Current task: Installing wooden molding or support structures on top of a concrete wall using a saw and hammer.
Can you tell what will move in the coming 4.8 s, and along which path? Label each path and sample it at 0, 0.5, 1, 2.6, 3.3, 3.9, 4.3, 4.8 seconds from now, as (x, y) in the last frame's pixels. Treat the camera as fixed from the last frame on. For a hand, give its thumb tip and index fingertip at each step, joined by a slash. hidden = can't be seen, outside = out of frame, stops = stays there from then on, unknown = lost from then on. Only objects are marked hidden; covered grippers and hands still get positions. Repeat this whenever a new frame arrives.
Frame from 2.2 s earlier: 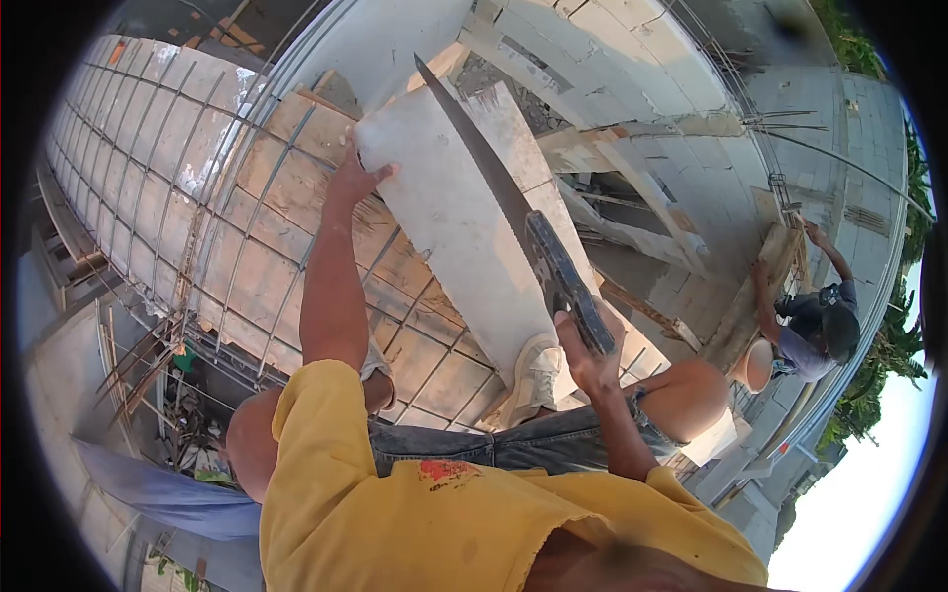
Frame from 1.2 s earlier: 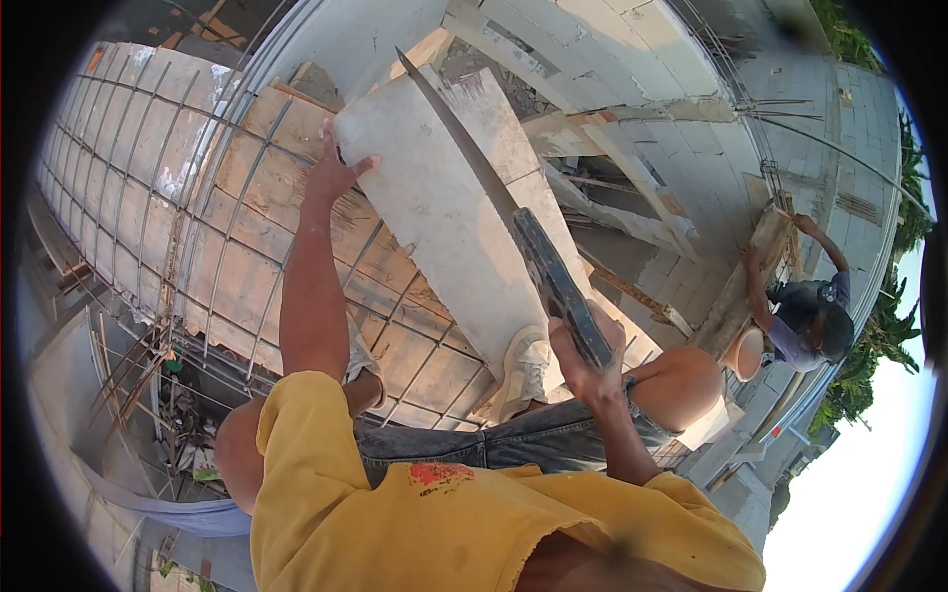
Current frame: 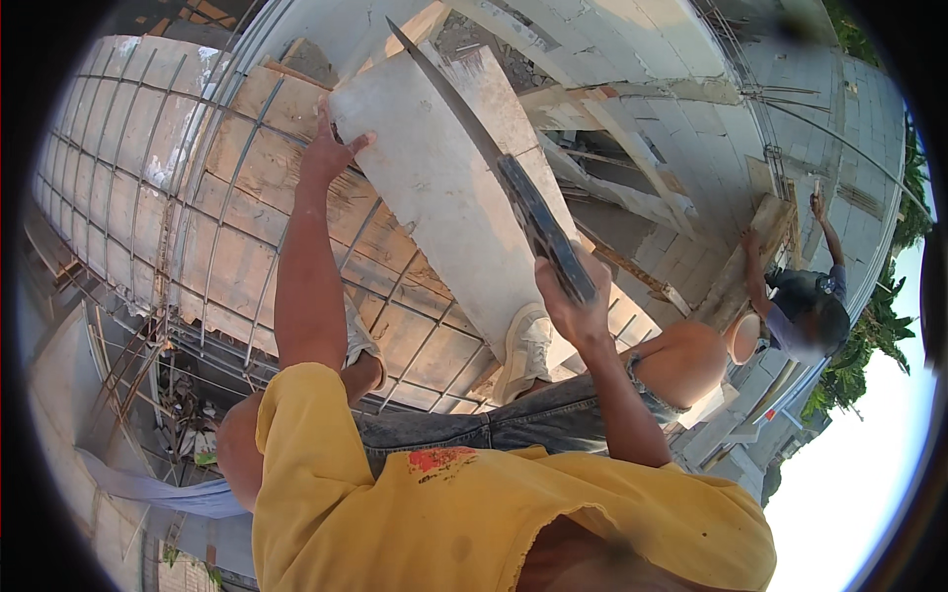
hand saw with dark handle: (496, 157) (500, 173) (514, 201) (511, 195) (448, 58) (427, 38) (424, 41) (411, 40)
pale plywood board: (444, 192) (444, 192) (442, 191) (438, 190) (466, 187) (442, 195) stops
left hand: (372, 136)/(316, 100) (375, 140)/(320, 102) (371, 140)/(317, 103) (366, 138)/(317, 105) (381, 131)/(337, 90) (323, 210)/(286, 166) (225, 416)/(190, 388) (231, 489)/(200, 462)
right hand: (543, 258)/(550, 269) (542, 276)/(546, 285) (563, 315)/(567, 320) (543, 281)/(546, 285) (479, 121)/(486, 128) (448, 86)/(453, 85) (452, 112)/(470, 108) (448, 86)/(477, 71)

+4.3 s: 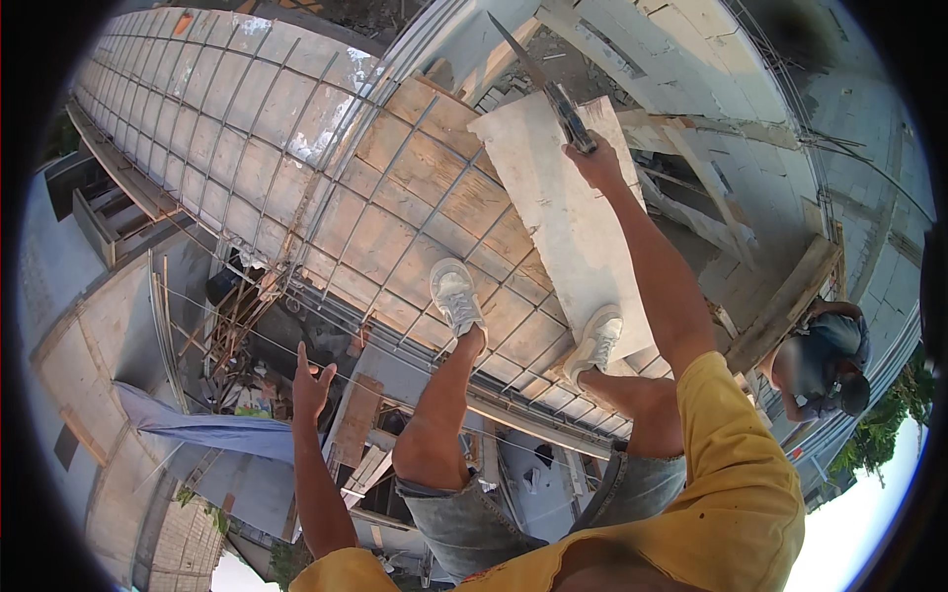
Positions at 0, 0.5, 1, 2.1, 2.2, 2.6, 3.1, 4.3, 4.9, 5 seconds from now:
hand saw with dark handle: (545, 84) (540, 86) (617, 176) (797, 469) (824, 515) hidden hidden hidden (96, 513) hidden
pale plywood board: (563, 215) (563, 215) (563, 215) outside hidden hidden (111, 143) (121, 354) (193, 253) (195, 220)
left hand: (337, 366)/(303, 340) (325, 432)/(295, 407) (452, 169)/(413, 122) (499, 556)/(419, 468) outside/(196, 564) unknown
right hand: (566, 146)/(577, 144) (570, 132)/(588, 119) (644, 243)/(658, 216) unknown

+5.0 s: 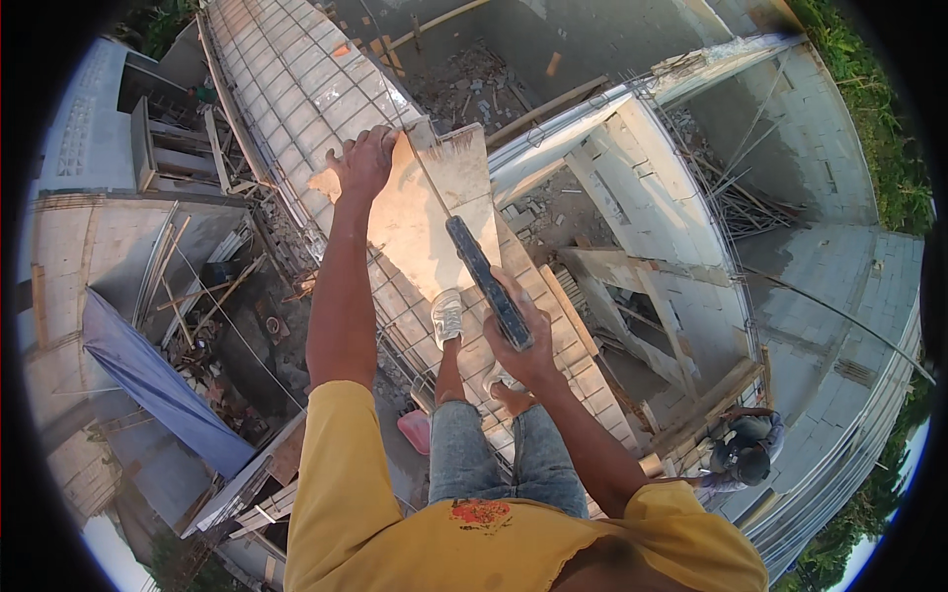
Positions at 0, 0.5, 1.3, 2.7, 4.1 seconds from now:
hand saw with dark handle: (447, 212) (444, 197) (413, 199) (421, 189) (431, 261)
pale plywood board: (421, 204) (421, 178) (392, 182) (430, 180) (406, 185)
left hand: (393, 131)/(383, 128) (395, 102)/(388, 103) (363, 115)/(358, 117) (394, 124)/(381, 124) (368, 116)/(359, 115)
right hand: (489, 316)/(497, 265) (465, 300)/(474, 252) (446, 292)/(453, 253) (429, 297)/(445, 264) (481, 383)/(491, 340)

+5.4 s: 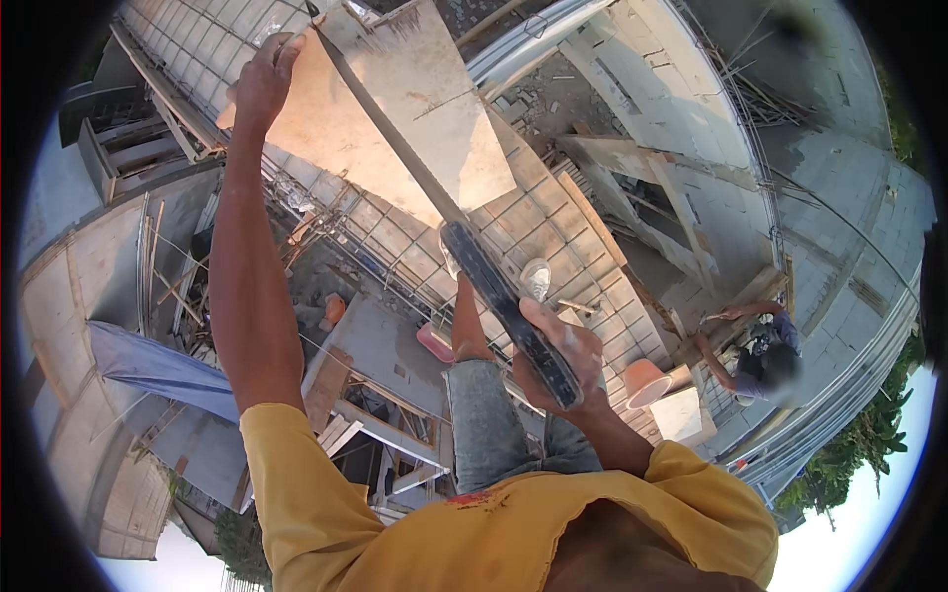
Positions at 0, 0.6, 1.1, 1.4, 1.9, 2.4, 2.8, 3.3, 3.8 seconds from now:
hand saw with dark handle: (441, 204) (430, 226) (447, 228) (383, 153) (454, 237) (449, 82) (474, 154) (477, 209) (412, 224)
pale plywood board: (385, 118) (395, 109) (381, 121) (365, 125) (381, 125) (415, 135) (414, 111) (401, 109) (366, 128)
left hand: (298, 46)/(293, 44) (316, 38)/(304, 38) (308, 31)/(296, 30) (302, 38)/(290, 37) (295, 45)/(285, 43) (387, 26)/(367, 21) (360, 23)/(348, 14) (345, 27)/(329, 22) (286, 29)/(276, 23)
right hand: (503, 353)/(507, 308) (529, 387)/(521, 361) (499, 328)/(508, 276) (484, 289)/(487, 220) (493, 331)/(500, 277) (489, 191)/(498, 123) (534, 306)/(551, 242) (533, 341)/(539, 300) (512, 340)/(500, 303)

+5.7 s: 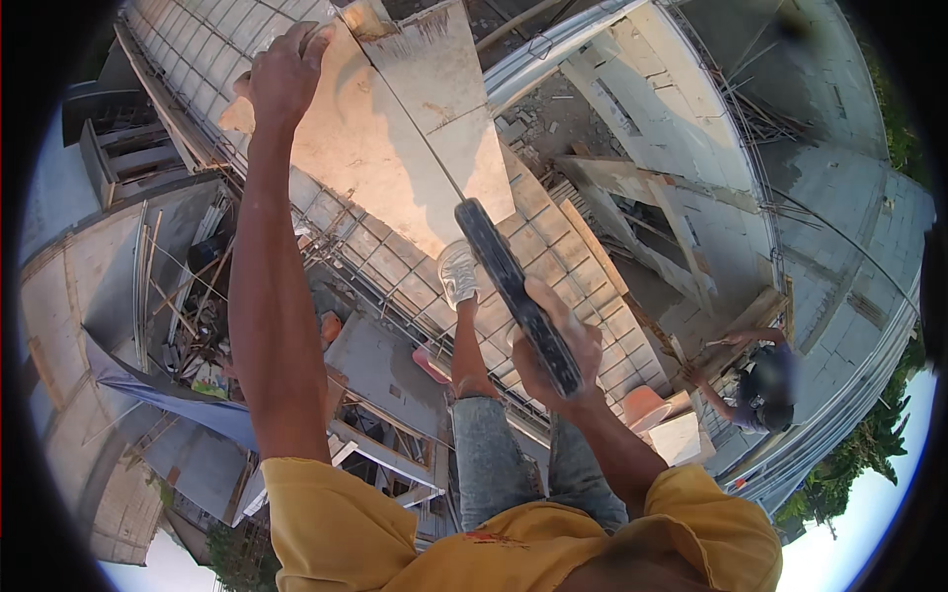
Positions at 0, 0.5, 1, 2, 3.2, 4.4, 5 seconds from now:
hand saw with dark handle: (456, 189) (473, 111) (423, 34) (627, 215) (466, 199) (472, 231) (552, 229)
pale plywood board: (393, 130) (433, 111) (424, 115) (392, 128) (387, 126) (372, 155) (375, 178)
left hand: (334, 33)/(319, 30) (374, 14)/(358, 7) (364, 13)/(347, 5) (319, 30)/(305, 27) (294, 10)/(284, 7) (234, 75)/(202, 64) unknown
right hand: (513, 314)/(524, 266) (496, 273)/(513, 203) (454, 167)/(466, 89) (641, 395)/(663, 371) (525, 322)/(543, 294) (538, 310)/(551, 294) (578, 309)/(594, 289)

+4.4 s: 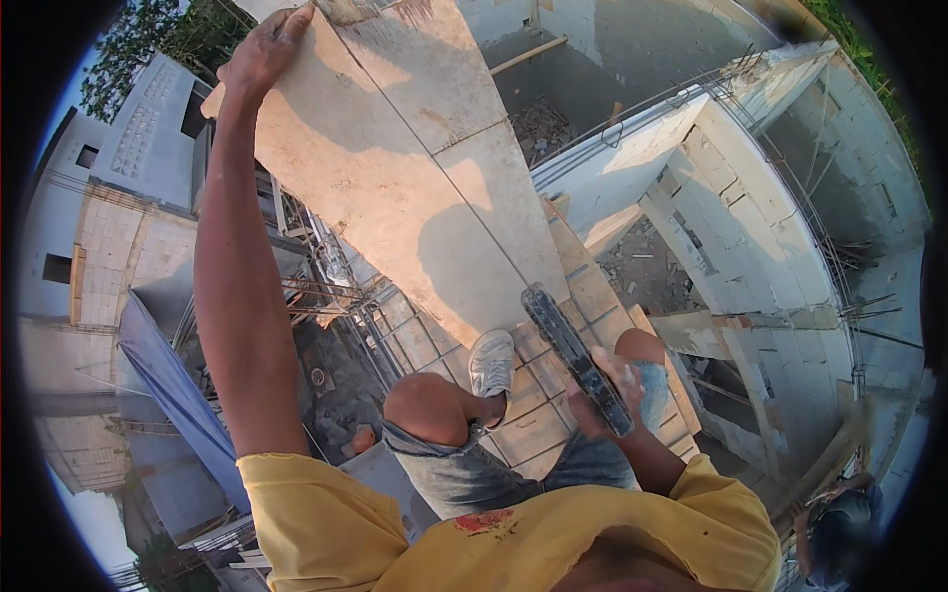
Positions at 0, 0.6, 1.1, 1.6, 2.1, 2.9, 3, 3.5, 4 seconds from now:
hand saw with dark handle: (492, 237) (601, 263) (520, 252) (515, 263) (480, 175) (441, 108) (385, 34) (366, 51) (455, 174)
pale plywood board: (407, 160) (400, 173) (394, 187) (412, 167) (410, 164) (412, 158) (411, 159) (400, 166) (395, 160)
right hand: (572, 385)/(595, 348) (633, 400)/(659, 362) (590, 413)/(617, 378) (585, 431)/(613, 401) (544, 333)/(567, 277) (506, 247)/(524, 177) (456, 175)/(467, 98) (433, 192)/(436, 117) (517, 299)/(529, 241)

